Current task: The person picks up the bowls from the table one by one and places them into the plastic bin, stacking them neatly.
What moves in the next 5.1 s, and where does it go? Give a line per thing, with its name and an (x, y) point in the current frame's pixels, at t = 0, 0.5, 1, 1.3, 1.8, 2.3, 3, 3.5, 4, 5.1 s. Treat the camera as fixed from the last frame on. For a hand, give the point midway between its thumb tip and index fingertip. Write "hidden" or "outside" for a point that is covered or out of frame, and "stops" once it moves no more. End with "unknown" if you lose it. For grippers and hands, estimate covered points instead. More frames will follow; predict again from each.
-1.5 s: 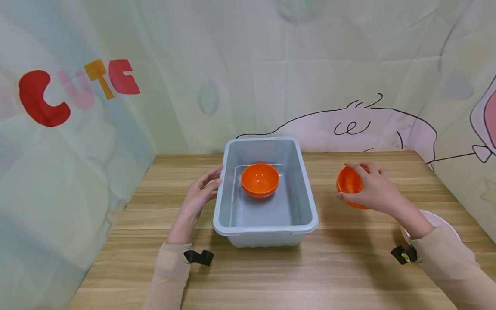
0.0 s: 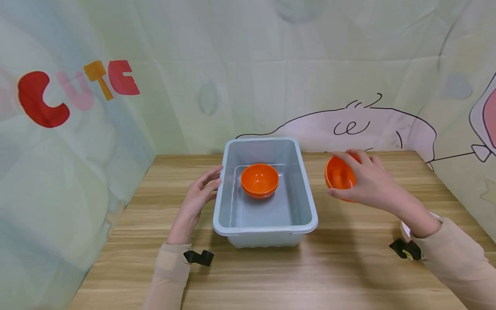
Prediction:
orange plastic bowl: (346, 177) (339, 172) (331, 167) (325, 163) (315, 158) (303, 155) (292, 151) (287, 149) (277, 149) (261, 154)
right hand: (319, 171) (313, 169) (305, 165) (299, 163) (289, 158) (279, 153) (267, 147) (262, 144) (251, 145) (237, 152)

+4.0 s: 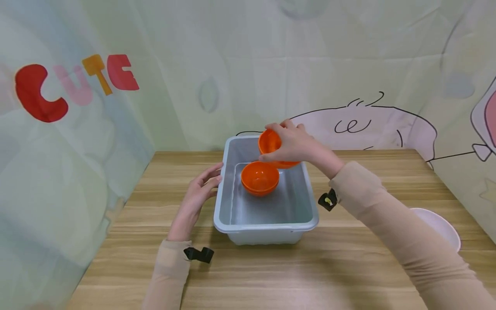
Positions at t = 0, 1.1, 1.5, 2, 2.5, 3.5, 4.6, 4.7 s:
orange plastic bowl: (279, 147) (263, 152) (261, 154) (260, 160) (259, 165) (260, 172) stops
right hand: (253, 143) (238, 150) (237, 151) (237, 155) (236, 160) (236, 168) stops

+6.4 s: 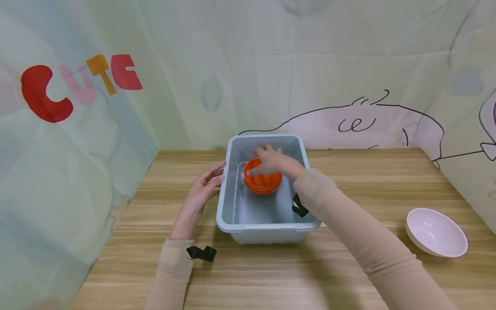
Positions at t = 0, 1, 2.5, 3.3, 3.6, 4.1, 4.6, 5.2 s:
right hand: (241, 162) (239, 154) (264, 157) (288, 165) (295, 168) (308, 173) (319, 182) (331, 189)

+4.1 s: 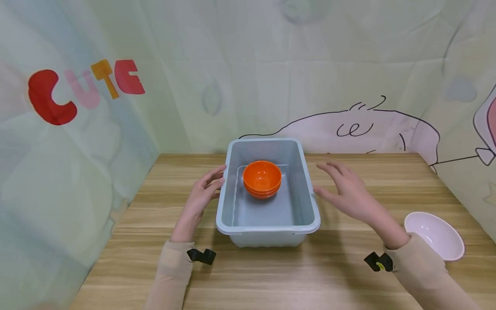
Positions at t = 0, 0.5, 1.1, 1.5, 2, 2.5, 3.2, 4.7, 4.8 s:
right hand: (306, 176) (317, 185) (329, 192) (338, 196) (348, 199) (355, 203) (374, 211) (393, 223) (394, 222)

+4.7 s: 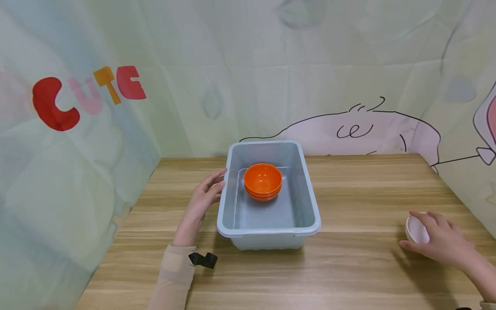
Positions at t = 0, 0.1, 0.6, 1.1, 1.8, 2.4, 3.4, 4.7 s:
pale pink bowl: (435, 237) (435, 237) (434, 237) (434, 236) (434, 237) (434, 236) (426, 231) (414, 220)
right hand: (395, 223) (395, 223) (398, 221) (399, 221) (399, 220) (400, 219) (393, 216) (379, 210)

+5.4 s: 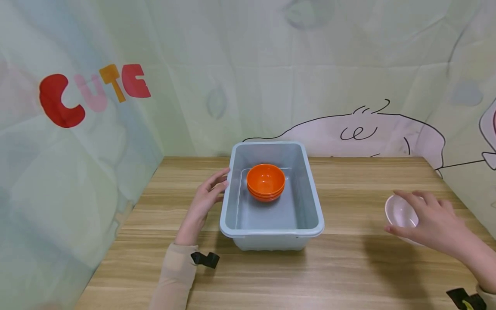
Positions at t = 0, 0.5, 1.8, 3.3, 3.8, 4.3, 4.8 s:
pale pink bowl: (412, 220) (407, 216) (391, 203) (361, 186) (353, 183) (345, 180) (338, 178)
right hand: (378, 209) (373, 205) (357, 194) (328, 181) (321, 179) (313, 177) (308, 176)

